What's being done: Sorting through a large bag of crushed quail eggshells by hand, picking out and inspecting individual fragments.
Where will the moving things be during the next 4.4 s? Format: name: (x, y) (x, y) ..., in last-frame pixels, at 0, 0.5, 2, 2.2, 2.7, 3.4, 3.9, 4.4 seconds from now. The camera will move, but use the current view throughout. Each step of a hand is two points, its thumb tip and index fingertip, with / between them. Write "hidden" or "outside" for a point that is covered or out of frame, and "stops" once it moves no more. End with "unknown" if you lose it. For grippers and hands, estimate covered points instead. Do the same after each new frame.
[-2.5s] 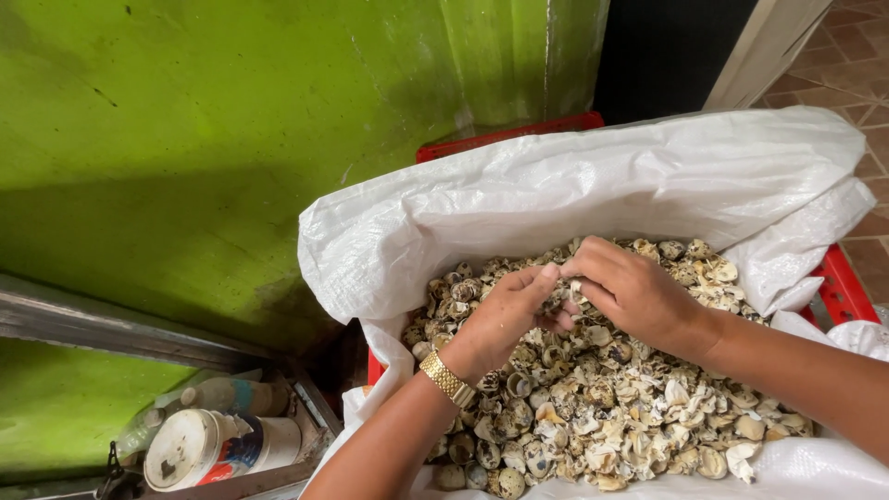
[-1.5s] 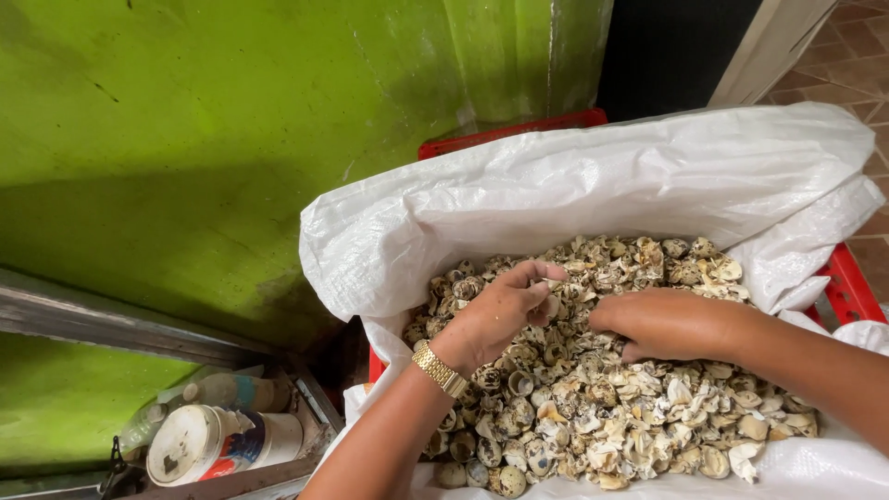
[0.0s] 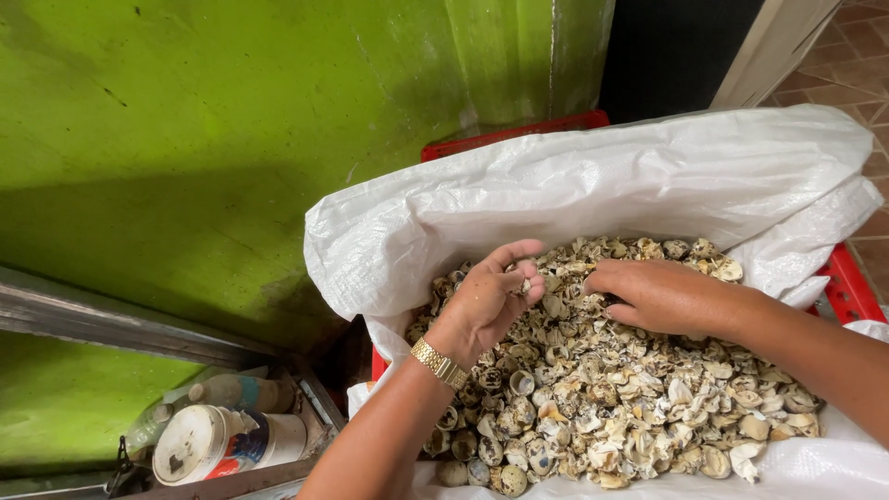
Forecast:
small bunch of quail eggshell fragments: (521, 281) (539, 279) (532, 272) (523, 280) hidden hidden (548, 273) (534, 269)
left hand: (530, 277)/(540, 248) (544, 293)/(562, 262) (526, 252)/(550, 266) (504, 236)/(560, 266) (523, 248)/(527, 274) (512, 233)/(499, 283) (541, 271)/(559, 252) (524, 251)/(551, 251)

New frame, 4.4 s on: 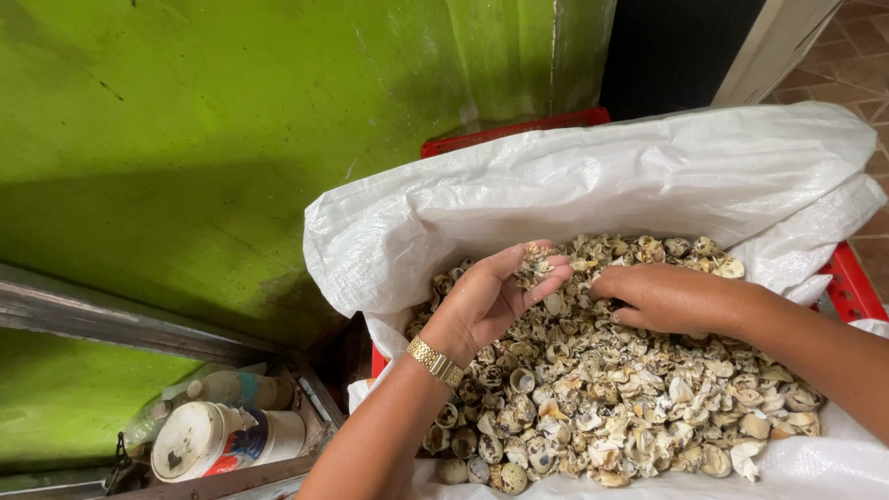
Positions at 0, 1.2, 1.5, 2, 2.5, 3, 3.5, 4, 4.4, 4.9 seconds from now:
clump of speckled quail eggshell fragments: hidden (586, 273) (579, 267) (588, 277) (577, 267) (588, 269) (567, 258) (572, 277) (575, 268) (572, 275)
left hand: (525, 248)/(551, 248) (608, 298)/(579, 267) (574, 268)/(572, 268) (571, 275)/(578, 253) (552, 258)/(558, 264) (566, 272)/(573, 267) (542, 254)/(556, 268) (556, 263)/(565, 276) (568, 260)/(563, 269) (600, 282)/(590, 291)
right hand: (615, 323)/(593, 303) (588, 264)/(580, 283) (595, 266)/(570, 275) (599, 276)/(576, 276) (597, 258)/(567, 258) (588, 264)/(578, 268) (586, 258)/(565, 234) (591, 259)/(574, 271) (597, 275)/(567, 255) (583, 269)/(587, 288)

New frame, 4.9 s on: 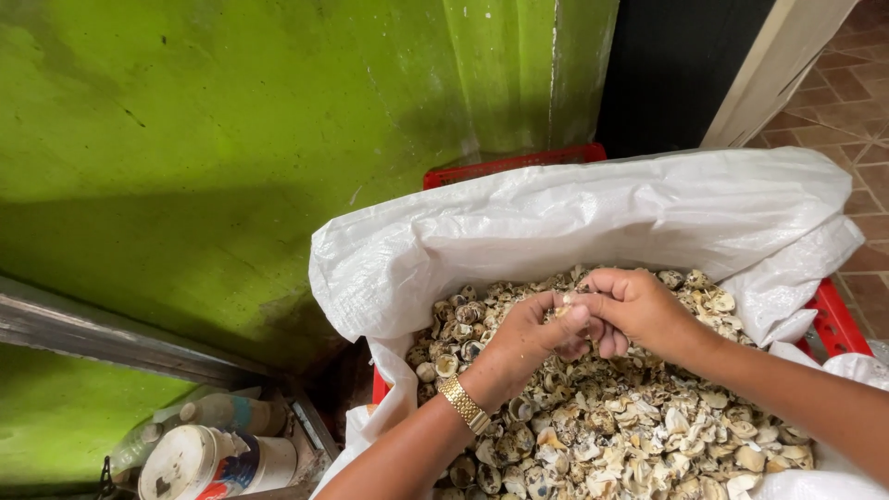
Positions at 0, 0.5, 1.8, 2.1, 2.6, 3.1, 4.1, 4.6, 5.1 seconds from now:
left hand: (593, 310)/(584, 318) (568, 315)/(568, 310) (575, 302)/(581, 328) (532, 270)/(572, 296) (576, 307)/(568, 294) (549, 291)/(554, 301) (565, 305)/(580, 312) (550, 310)/(563, 280) (541, 283)/(556, 308)
right hand: (577, 297)/(581, 316) (576, 295)/(563, 311) (558, 318)/(562, 327) (595, 279)/(589, 309) (581, 297)/(575, 287) (586, 317)/(557, 288) (572, 305)/(568, 303) (594, 284)/(603, 304) (584, 299)/(575, 303)

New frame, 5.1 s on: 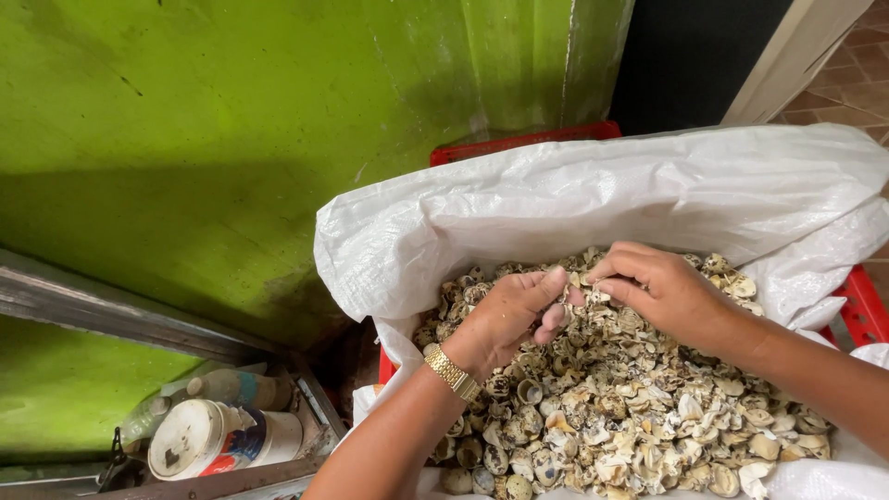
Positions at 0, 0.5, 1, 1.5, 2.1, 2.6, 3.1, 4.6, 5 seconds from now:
left hand: (558, 266)/(573, 293) (574, 283)/(581, 296) (578, 276)/(586, 310) (600, 308)/(600, 312) (565, 274)/(573, 283) (551, 270)/(549, 305) (556, 363)/(557, 339) (566, 284)/(592, 272) (573, 285)/(582, 295)
right hand: (603, 284)/(593, 288) (611, 274)/(622, 302) (585, 303)/(574, 295) (596, 284)/(606, 306) (608, 275)/(619, 282) (593, 316)/(576, 307) (603, 376)/(588, 357) (595, 288)/(579, 273) (581, 305)/(566, 267)

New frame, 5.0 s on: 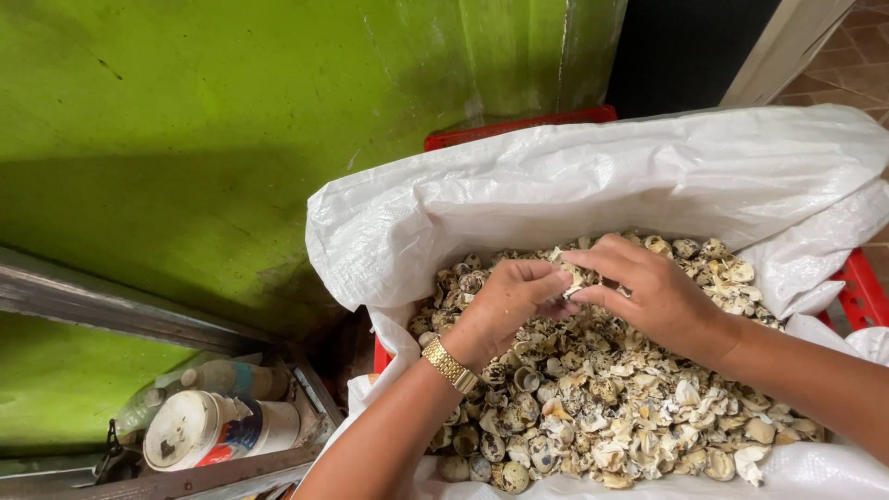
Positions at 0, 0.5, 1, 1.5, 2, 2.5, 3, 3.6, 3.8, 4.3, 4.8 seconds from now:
handful of speckled quail eggshell fragments: (575, 279) (590, 271) (577, 263) (587, 279) (583, 274) (579, 270) (585, 288) (594, 285) (581, 280) (575, 278) (603, 252)
left hand: (570, 272)/(579, 282) (602, 281)/(607, 309) (579, 271)/(566, 299) (587, 267)/(583, 300) (583, 262)/(594, 303) (587, 275)/(590, 291) (581, 265)/(603, 311) (602, 287)/(601, 312) (584, 288)/(599, 306) (576, 265)/(574, 302) (575, 294)/(595, 283)
right hand: (579, 292)/(564, 253) (589, 271)/(613, 298) (588, 286)/(573, 269) (593, 264)/(594, 298) (584, 271)/(583, 283) (584, 269)/(567, 261) (593, 269)/(606, 301) (596, 256)/(597, 282) (588, 273)/(582, 278) (583, 276)/(580, 280) (610, 249)/(603, 265)

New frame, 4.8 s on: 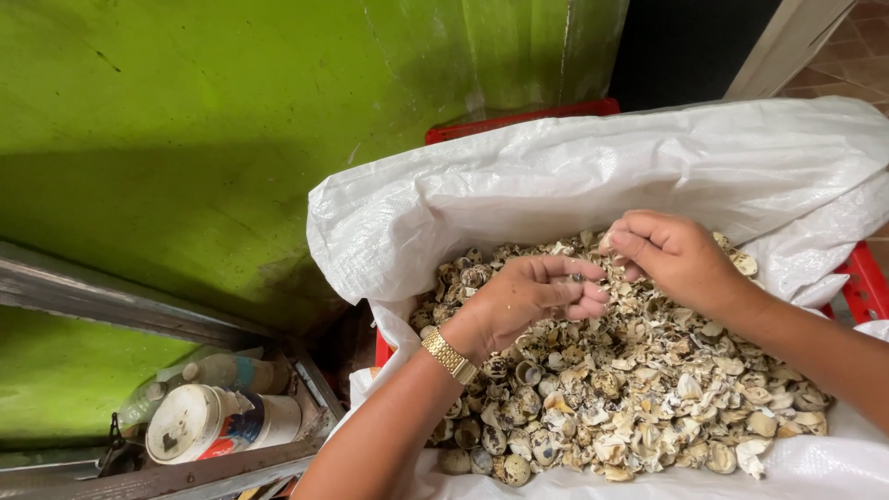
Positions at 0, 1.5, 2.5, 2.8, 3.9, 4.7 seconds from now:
handful of speckled quail eggshell fragments: (608, 246) (570, 300) hidden hidden hidden hidden
left hand: (580, 288)/(601, 276) (580, 267)/(591, 271) (585, 277)/(562, 301) (571, 294)/(571, 307) (567, 272)/(569, 267) (566, 266)/(556, 282)
right hand: (616, 243)/(609, 258) (595, 273)/(584, 270) (624, 357)/(600, 342) (606, 306)/(605, 319) (603, 274)/(591, 277) (604, 330)/(594, 327)

